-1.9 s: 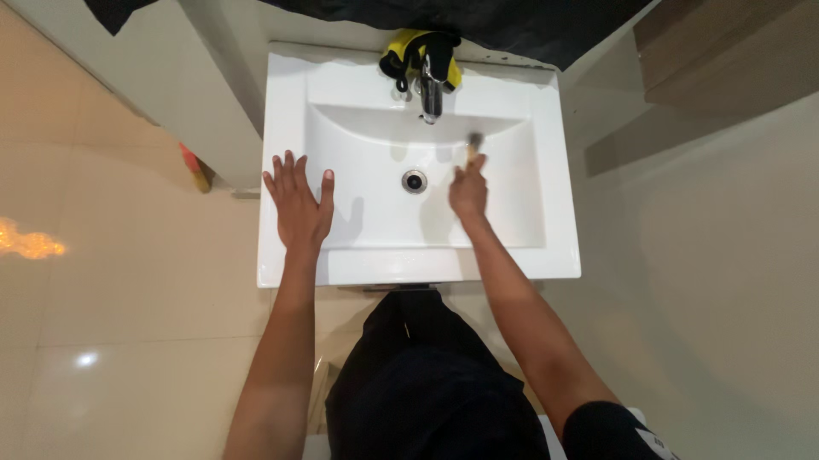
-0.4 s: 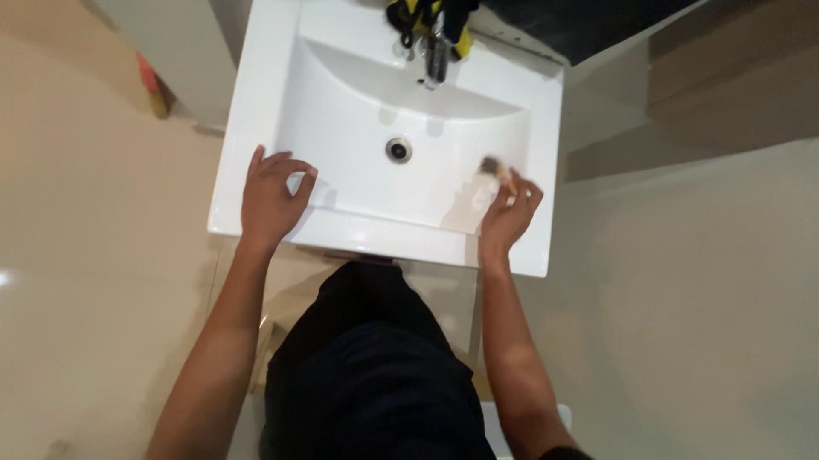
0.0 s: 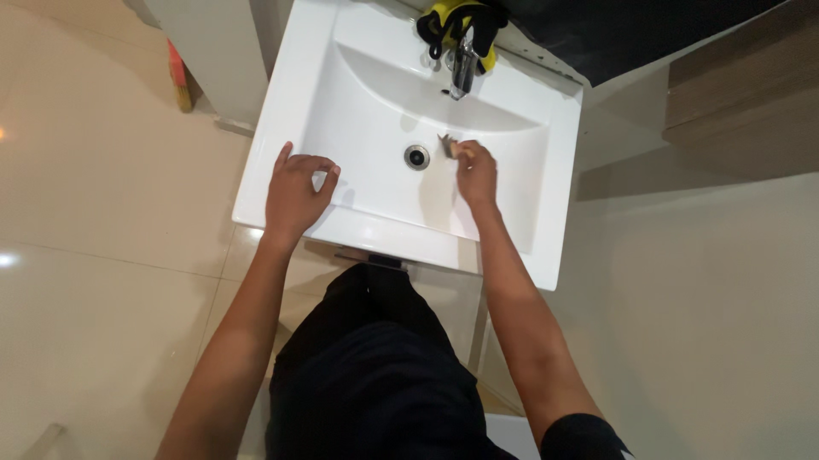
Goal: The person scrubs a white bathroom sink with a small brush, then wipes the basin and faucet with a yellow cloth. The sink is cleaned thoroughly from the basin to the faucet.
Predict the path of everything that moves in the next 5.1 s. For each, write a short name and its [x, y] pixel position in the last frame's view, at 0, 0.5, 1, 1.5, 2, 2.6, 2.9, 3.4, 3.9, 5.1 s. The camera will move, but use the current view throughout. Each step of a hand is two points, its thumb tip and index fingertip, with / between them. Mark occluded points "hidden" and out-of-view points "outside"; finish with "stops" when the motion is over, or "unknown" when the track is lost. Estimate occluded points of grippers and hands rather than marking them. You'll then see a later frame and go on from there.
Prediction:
wooden-handled paintbrush: [458, 151] [394, 145] [433, 208] [478, 179] [497, 191] [531, 216] [432, 190] [504, 206] [431, 223] [509, 247]
left hand: [335, 167]/[333, 171] [313, 144]/[313, 128] [332, 150]/[326, 144] [343, 170]/[339, 165] [351, 162]/[344, 158] [346, 151]/[343, 140] [345, 145]/[340, 136] [346, 146]/[341, 141] [350, 153]/[345, 159] [347, 160]/[342, 164]
right hand: [461, 151]/[462, 147] [404, 139]/[400, 131] [444, 202]/[441, 200] [486, 188]/[482, 180] [500, 192]/[498, 190] [544, 190]/[544, 207] [439, 170]/[432, 176] [527, 192]/[515, 195] [456, 221]/[442, 226] [523, 244]/[524, 252]

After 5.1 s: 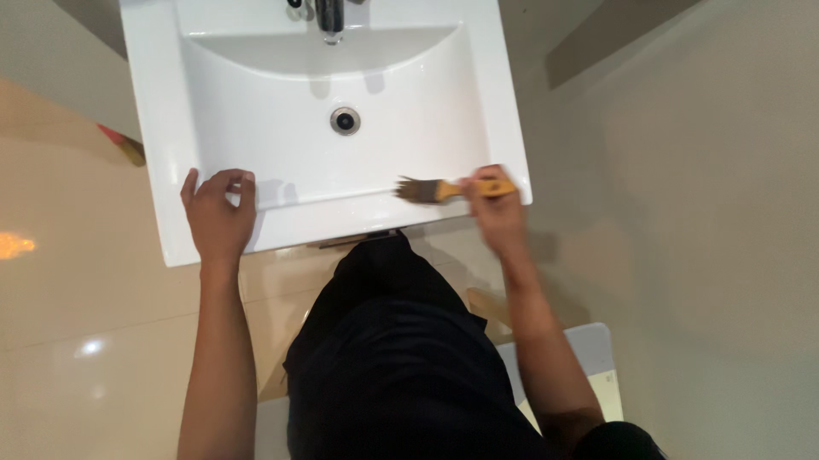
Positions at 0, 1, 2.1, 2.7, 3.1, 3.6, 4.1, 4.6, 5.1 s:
wooden-handled paintbrush: [452, 190] [416, 197] [443, 194] [453, 192] [540, 176] [404, 196] [539, 178] [426, 184] [478, 149]
left hand: [248, 176]/[248, 182] [310, 184]/[306, 188] [302, 182]/[300, 185] [301, 182]/[299, 187] [304, 180]/[301, 183] [308, 182]/[305, 183] [302, 179]/[298, 182] [304, 182]/[301, 185] [257, 178]/[255, 177]
right hand: [464, 181]/[470, 188] [425, 175]/[422, 172] [424, 189]/[425, 179] [424, 201]/[427, 188] [527, 184]/[527, 172] [374, 204]/[375, 194] [515, 184]/[516, 173] [402, 192]/[404, 183] [464, 147]/[474, 146]

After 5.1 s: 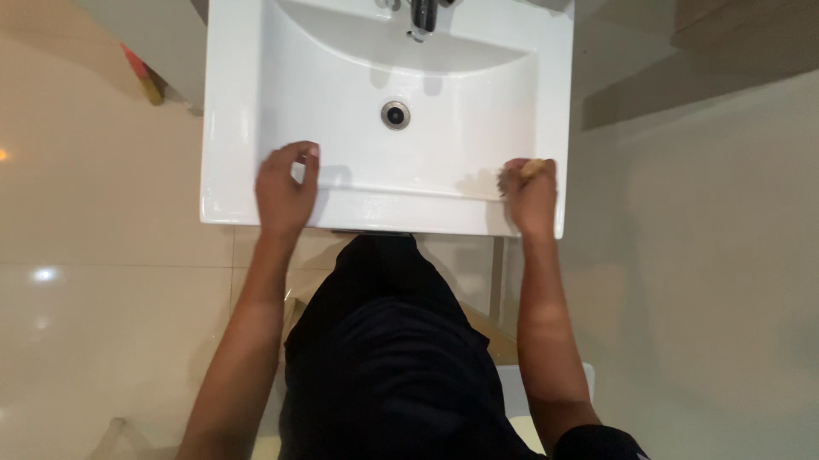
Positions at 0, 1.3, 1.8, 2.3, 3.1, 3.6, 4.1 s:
wooden-handled paintbrush: [525, 171] [466, 139] [360, 150] [433, 110] [510, 56] outside outside
left hand: [314, 149]/[310, 148] [275, 149]/[273, 149] [271, 147]/[268, 152] [273, 147]/[270, 151] [274, 148]/[271, 148] [288, 135]/[286, 132] outside
right hand: [512, 166]/[520, 167] [466, 137]/[471, 132] [368, 136]/[367, 138] [434, 114]/[425, 110] [533, 61]/[530, 55] outside outside

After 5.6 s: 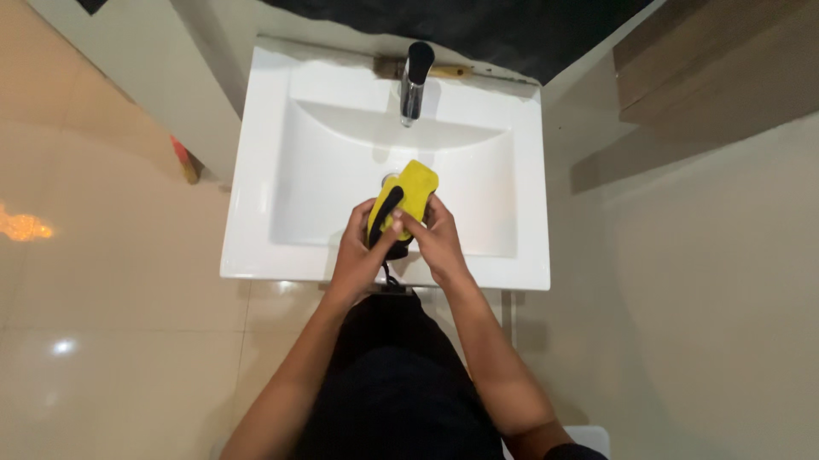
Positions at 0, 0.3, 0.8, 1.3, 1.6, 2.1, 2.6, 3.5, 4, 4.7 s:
yellow cloth with black trim: [402, 204] [403, 208] [386, 208] [406, 236] [424, 263] [557, 255] [520, 260] [525, 104] [530, 146] [455, 258]
left hand: [396, 227]/[383, 200] [348, 214]/[360, 200] [367, 222]/[377, 205] [377, 233]/[394, 223] [403, 249]/[408, 237] [410, 242]/[415, 233] [453, 231]/[453, 222] [461, 154]/[463, 146] [447, 189]/[447, 183] [352, 225]/[353, 218]
right hand: [398, 213]/[403, 195] [432, 218]/[450, 188] [379, 249]/[383, 206] [445, 231]/[424, 220] [444, 254]/[421, 245] [561, 262]/[563, 254] [501, 283]/[515, 245] [518, 87]/[548, 72] [523, 139]/[565, 132] [427, 272]/[444, 239]

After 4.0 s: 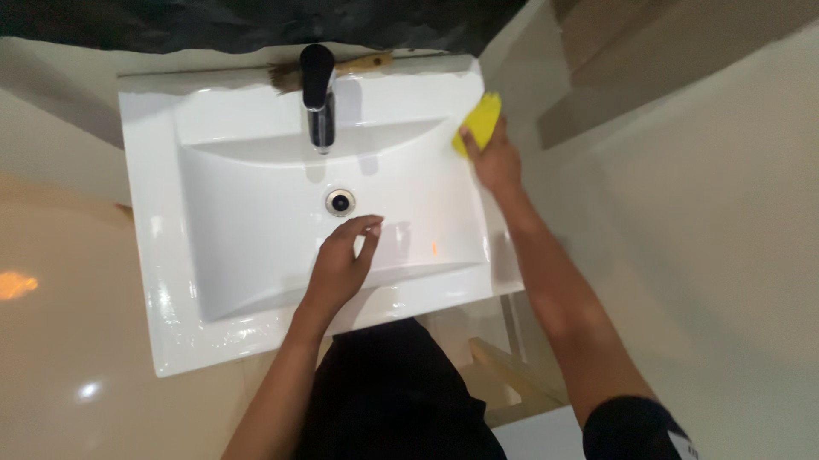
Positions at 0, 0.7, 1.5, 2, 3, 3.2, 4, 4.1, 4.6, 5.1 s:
yellow cloth with black trim: [480, 125] [411, 291] [341, 310] [190, 321] [228, 350] [258, 342] [500, 257] [497, 242] [442, 303] [342, 320]
left hand: [379, 228]/[380, 217] [280, 299]/[281, 288] [385, 309]/[366, 281] [214, 326]/[166, 294] [261, 351]/[222, 325] [161, 410]/[145, 362] [326, 291]/[310, 270] [326, 288]/[311, 271] [297, 291]/[294, 292] [241, 307]/[254, 302]
right hand: [463, 131]/[508, 111] [386, 313]/[396, 272] [469, 292]/[443, 284] [439, 282]/[411, 278] [313, 298]/[312, 285] [225, 362]/[217, 320] [485, 240]/[516, 204] [485, 224]/[519, 192] [410, 297]/[432, 267] [306, 337]/[314, 298]

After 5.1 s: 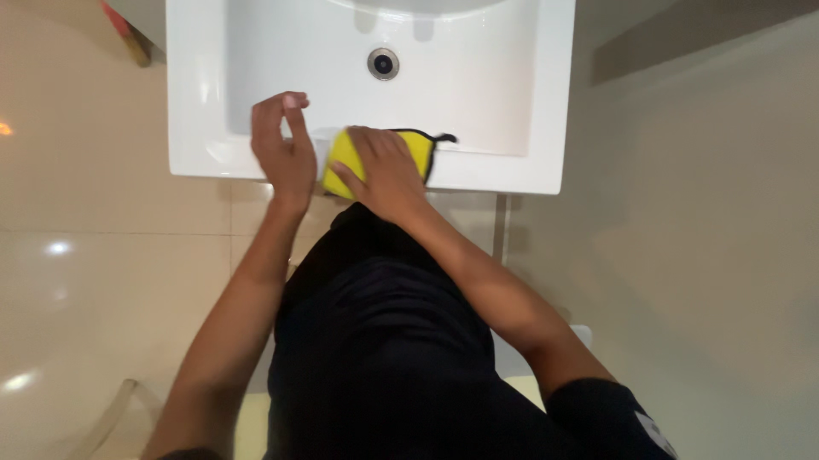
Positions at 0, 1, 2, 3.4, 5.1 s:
yellow cloth with black trim: [379, 162] [558, 67] [568, 17] [315, 166] hidden
left hand: [290, 100]/[302, 105] [492, 88]/[488, 70] [436, 104]/[432, 95] [382, 169]/[374, 143] unknown
right hand: [340, 167]/[356, 131] [539, 37]/[602, 20] outside [431, 119]/[427, 102] [457, 111]/[459, 114]

